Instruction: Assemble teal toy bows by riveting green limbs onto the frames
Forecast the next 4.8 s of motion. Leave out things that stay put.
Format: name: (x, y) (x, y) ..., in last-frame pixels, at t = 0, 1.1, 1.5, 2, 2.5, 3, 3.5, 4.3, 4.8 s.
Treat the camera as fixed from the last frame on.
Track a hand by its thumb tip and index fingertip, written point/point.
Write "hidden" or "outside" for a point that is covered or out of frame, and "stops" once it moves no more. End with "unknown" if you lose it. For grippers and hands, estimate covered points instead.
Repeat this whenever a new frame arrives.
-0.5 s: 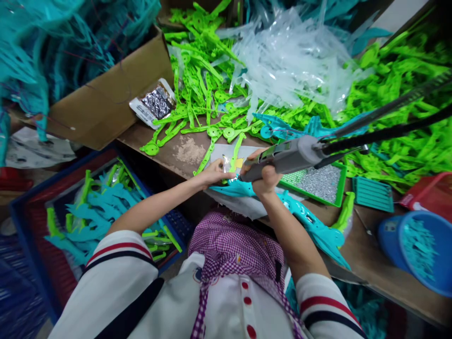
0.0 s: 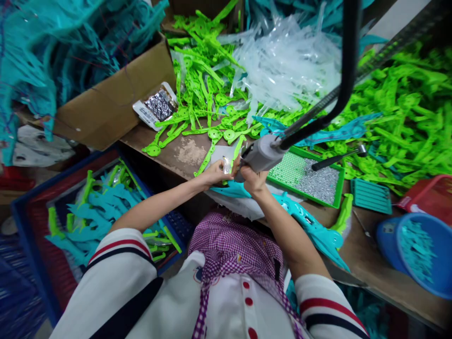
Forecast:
grey electric screwdriver: (262, 153) (334, 149) (378, 167) (256, 156) (243, 157) (233, 160) (348, 151) (383, 161) (299, 159)
left hand: (236, 178)/(230, 168) (221, 181)/(217, 181) (221, 180)/(219, 179) (220, 180)/(220, 178) (220, 180)/(219, 180) (221, 181)/(218, 182) (218, 181)/(216, 177) (242, 188)/(242, 166) (244, 191)/(249, 179)
right hand: (229, 166)/(234, 165) (312, 148)/(301, 150) (366, 162)/(327, 151) (225, 162)/(223, 160) (218, 165)/(220, 171) (209, 172)/(218, 171) (323, 151)/(309, 151) (344, 162)/(316, 151) (268, 163)/(259, 159)

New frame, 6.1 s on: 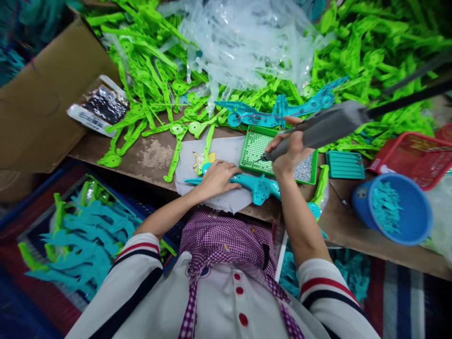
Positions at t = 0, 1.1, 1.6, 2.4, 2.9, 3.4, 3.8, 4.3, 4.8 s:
grey electric screwdriver: (321, 129) (264, 150) (316, 130) (376, 179) (396, 195) (342, 174) (351, 181) (347, 137) (311, 70)
left hand: (240, 184)/(242, 174) (240, 183)/(238, 174) (241, 183)/(241, 174) (240, 184)/(242, 175) (241, 185)/(244, 177) (243, 184)/(243, 176) (243, 183)/(243, 175) (241, 185)/(243, 172) (312, 223)/(302, 216)
right hand: (297, 130)/(283, 123) (237, 160)/(239, 158) (295, 133)/(281, 136) (339, 184)/(312, 169) (364, 193)/(340, 177) (316, 177)/(304, 177) (334, 179)/(319, 170) (351, 168)/(342, 146) (325, 188)/(322, 196)

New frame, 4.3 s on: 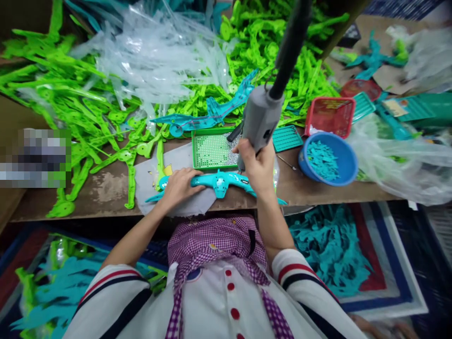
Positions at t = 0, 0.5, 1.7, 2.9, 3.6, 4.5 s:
grey electric screwdriver: (259, 121) (207, 81) (207, 81) (241, 122) (322, 137) (315, 142)
left hand: (204, 188)/(203, 176) (265, 198)/(260, 195) (266, 188)/(261, 188) (265, 180)/(259, 186) (264, 185)/(260, 185) (264, 186)/(261, 187)
right hand: (241, 148)/(241, 132) (271, 165)/(276, 172) (283, 167)/(286, 171) (230, 124)/(217, 133) (322, 147)/(278, 145) (314, 158)/(277, 156)

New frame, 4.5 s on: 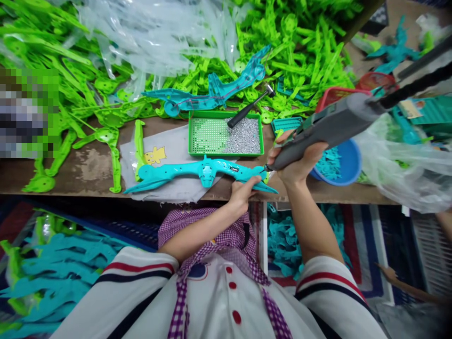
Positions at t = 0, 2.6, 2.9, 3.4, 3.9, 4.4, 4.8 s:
grey electric screwdriver: (328, 129) (332, 171) (326, 172) (319, 175) (321, 114) (254, 103) (274, 93)
left hand: (261, 177)/(258, 178) (277, 184)/(275, 190) (274, 187)/(275, 190) (274, 188)/(273, 191) (204, 181)/(205, 162) (192, 177)/(195, 166) (192, 177)/(194, 166)
right hand: (325, 147)/(280, 144) (330, 182)/(281, 169) (324, 187)/(281, 166) (313, 188)/(276, 158) (311, 131)/(266, 123) (244, 102)/(227, 109) (265, 97)/(237, 100)

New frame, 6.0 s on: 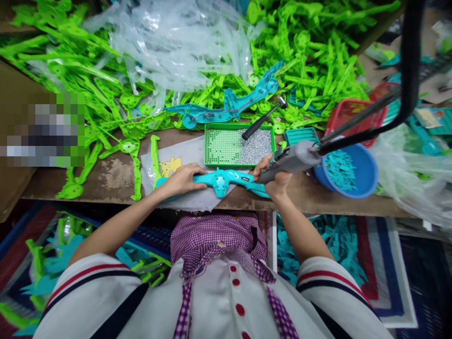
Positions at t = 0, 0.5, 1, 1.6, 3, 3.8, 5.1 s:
grey electric screwdriver: (291, 160) (278, 133) (230, 122) (235, 98) stops
teal toy bow with green limbs: (220, 181) (226, 184) (232, 187) (222, 184) stops
left hand: (206, 187)/(209, 176) (220, 183)/(216, 152) (226, 145)/(216, 130) (229, 183)/(227, 170) (208, 185)/(207, 175) stops
right hand: (284, 177)/(264, 168) (246, 153)/(250, 137) (346, 159)/(354, 170) (263, 181)/(255, 177) (241, 180)/(240, 183) (243, 182)/(242, 186) (198, 128)/(203, 108)

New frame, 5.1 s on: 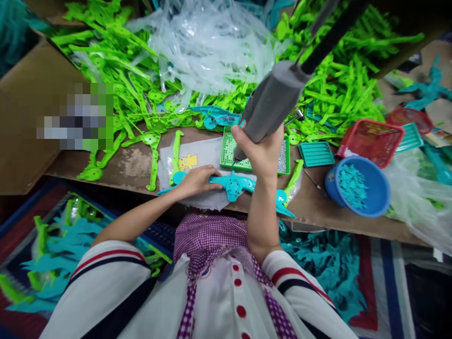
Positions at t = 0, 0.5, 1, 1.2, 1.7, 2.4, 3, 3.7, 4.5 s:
grey electric screwdriver: (270, 105) (270, 124) (267, 127) (329, 133) (319, 167) (301, 155) (290, 142) (229, 87) (229, 87)
left hand: (221, 187)/(221, 177) (223, 186)/(222, 177) (222, 187)/(222, 177) (221, 187)/(221, 177) (221, 186)/(221, 177) (221, 187)/(221, 178) (192, 177)/(189, 169) (167, 178)/(173, 177) (169, 176)/(170, 166)
right hand: (230, 127)/(233, 109) (253, 125)/(246, 129) (253, 125)/(249, 125) (314, 145)/(288, 139) (298, 177)/(281, 168) (280, 173)/(270, 170) (277, 148)/(270, 155) (189, 189)/(188, 192) (192, 186)/(191, 185)

